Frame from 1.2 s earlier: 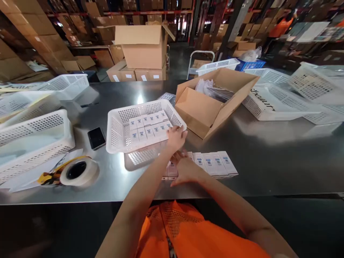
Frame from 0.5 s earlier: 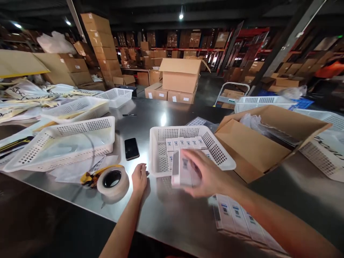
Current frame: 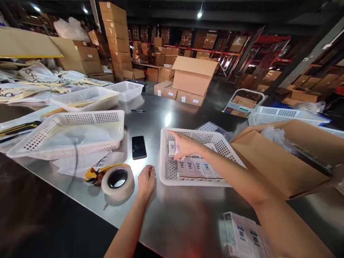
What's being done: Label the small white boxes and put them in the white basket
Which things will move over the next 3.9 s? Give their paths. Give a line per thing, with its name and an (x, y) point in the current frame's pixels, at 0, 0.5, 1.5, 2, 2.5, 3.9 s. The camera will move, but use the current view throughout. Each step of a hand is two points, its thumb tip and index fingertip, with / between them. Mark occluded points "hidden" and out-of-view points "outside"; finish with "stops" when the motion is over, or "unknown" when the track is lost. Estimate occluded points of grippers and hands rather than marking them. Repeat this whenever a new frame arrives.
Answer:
small white boxes with blue labels: (174, 146) (173, 168) stops
right hand: (174, 160)/(166, 132) (192, 171)/(188, 140) outside/(225, 224) (243, 241)/(229, 203) (216, 173)/(213, 166) (171, 168)/(170, 167)

